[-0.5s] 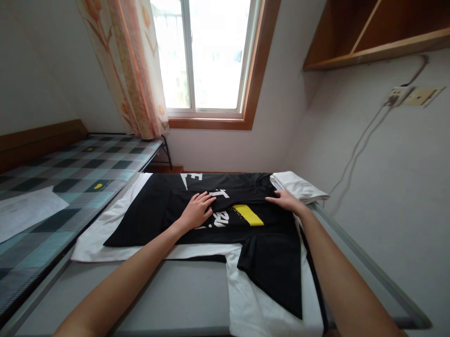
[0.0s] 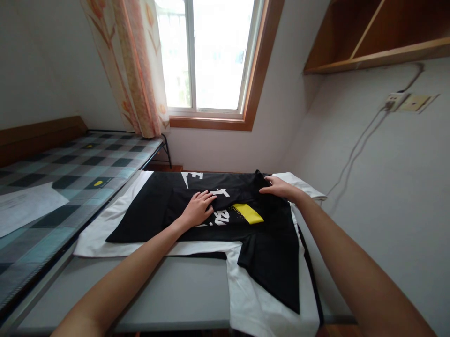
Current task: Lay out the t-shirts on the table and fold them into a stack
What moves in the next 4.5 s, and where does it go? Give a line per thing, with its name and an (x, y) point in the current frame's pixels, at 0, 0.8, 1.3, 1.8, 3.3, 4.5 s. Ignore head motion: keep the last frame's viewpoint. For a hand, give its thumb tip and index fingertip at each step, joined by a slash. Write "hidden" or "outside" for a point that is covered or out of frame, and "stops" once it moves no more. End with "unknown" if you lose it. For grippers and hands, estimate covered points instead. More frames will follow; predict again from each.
black t-shirt with yellow and white graphic: (225, 208) (221, 210) (222, 204) (224, 205) (218, 208) (211, 208)
left hand: (212, 206)/(217, 197) (221, 210)/(222, 201) (223, 223)/(226, 219) (221, 223)/(222, 217) (212, 199)/(210, 189) (206, 209)/(209, 195)
right hand: (257, 191)/(257, 181) (222, 190)/(223, 187) (226, 182)/(224, 182) (233, 201)/(232, 191) (228, 198)/(226, 191) (211, 184)/(210, 184)

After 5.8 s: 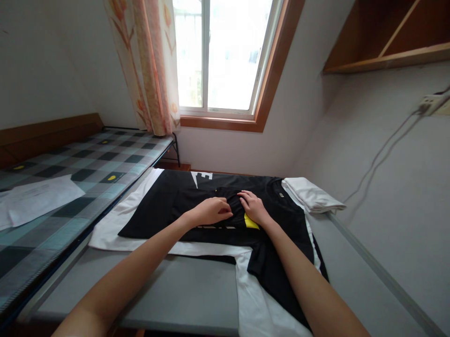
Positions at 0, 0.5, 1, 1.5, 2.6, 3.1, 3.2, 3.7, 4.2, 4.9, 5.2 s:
black t-shirt with yellow and white graphic: (229, 212) (232, 211) (236, 206) (238, 207) (237, 207) (237, 206) (238, 206) (235, 207) (219, 204) (213, 207) (215, 207)
left hand: (231, 216)/(231, 216) (229, 217)/(233, 203) (228, 216)/(232, 201) stops
right hand: (241, 199)/(236, 195) (245, 197)/(249, 203) (260, 193)/(263, 191) (263, 197)/(266, 195) (263, 197)/(267, 196) (263, 197)/(266, 195) (263, 197)/(266, 195) (264, 192)/(263, 190) (225, 206)/(223, 193) (217, 220)/(217, 198) (230, 200)/(235, 202)

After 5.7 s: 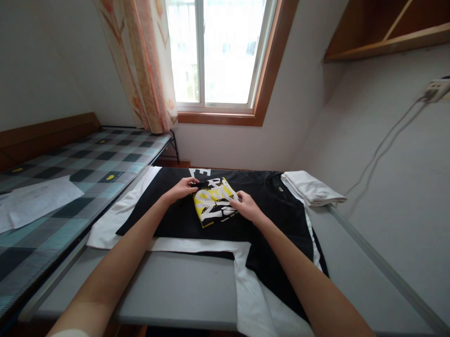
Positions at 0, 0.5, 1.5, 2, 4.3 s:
black t-shirt with yellow and white graphic: (215, 201) (234, 201) (238, 203) (238, 194) hidden
left hand: (201, 190)/(201, 185) (220, 202)/(223, 190) (232, 220)/(235, 211) (228, 207)/(229, 205) (220, 191)/(221, 203)
right hand: (230, 199)/(233, 198) (244, 188)/(246, 183) (250, 190)/(253, 191) (256, 184)/(257, 201) unknown

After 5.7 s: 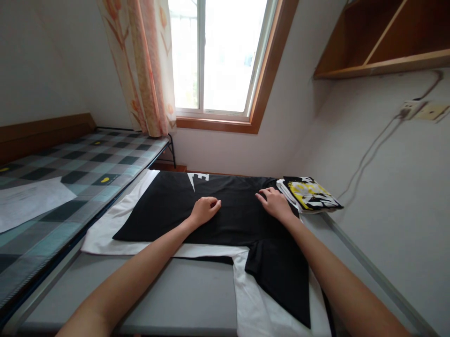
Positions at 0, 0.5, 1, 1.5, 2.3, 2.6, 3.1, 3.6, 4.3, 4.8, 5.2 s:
left hand: (220, 201)/(219, 209) (219, 207)/(216, 196) (184, 197)/(179, 187) (177, 200)/(172, 189) (177, 194)/(173, 185) (175, 196)/(172, 187) (175, 197)/(174, 188) (184, 203)/(185, 195) stops
right hand: (258, 195)/(260, 192) (250, 204)/(253, 196) (260, 210)/(266, 199) (258, 211)/(264, 200) (260, 205)/(262, 196) (265, 208)/(265, 199) (287, 203)/(282, 202) (286, 209)/(283, 209) (285, 211)/(282, 209) stops

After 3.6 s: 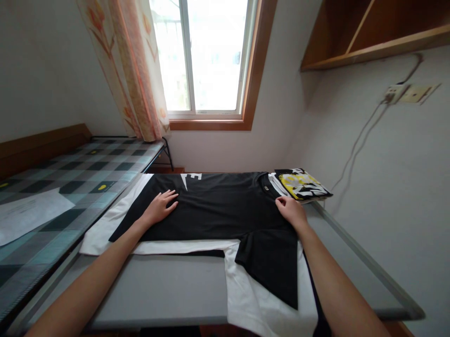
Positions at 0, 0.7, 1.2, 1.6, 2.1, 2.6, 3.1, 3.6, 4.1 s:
left hand: (178, 203)/(179, 195) (177, 202)/(179, 195) (176, 203)/(178, 196) (176, 203)/(179, 196) (202, 211)/(206, 211) (241, 257)/(258, 249) (231, 209)/(232, 194) (238, 218)/(238, 214) (236, 224)/(238, 220)
right hand: (277, 201)/(276, 202) (277, 203)/(275, 201) (276, 204)/(274, 201) (275, 204)/(274, 202) (275, 204)/(273, 201) (279, 200)/(276, 200) (280, 193)/(275, 195) (273, 207)/(272, 204) (275, 210)/(275, 205)

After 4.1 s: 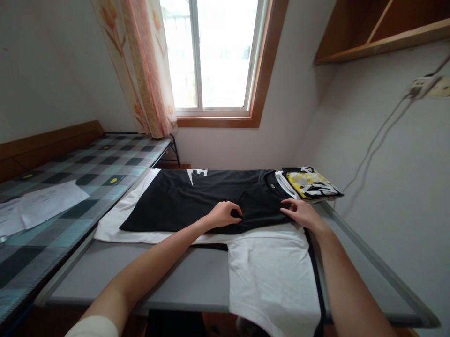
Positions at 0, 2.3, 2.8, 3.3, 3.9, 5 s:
left hand: (241, 220)/(242, 216) (113, 221)/(116, 222) (131, 194)/(131, 195) (143, 192)/(143, 193) (154, 190)/(152, 182) (165, 200)/(166, 191)
right hand: (281, 208)/(281, 203) (306, 222)/(300, 221) (288, 207)/(287, 210) (280, 206)/(284, 209) (245, 212)/(244, 202) (258, 179)/(260, 179)

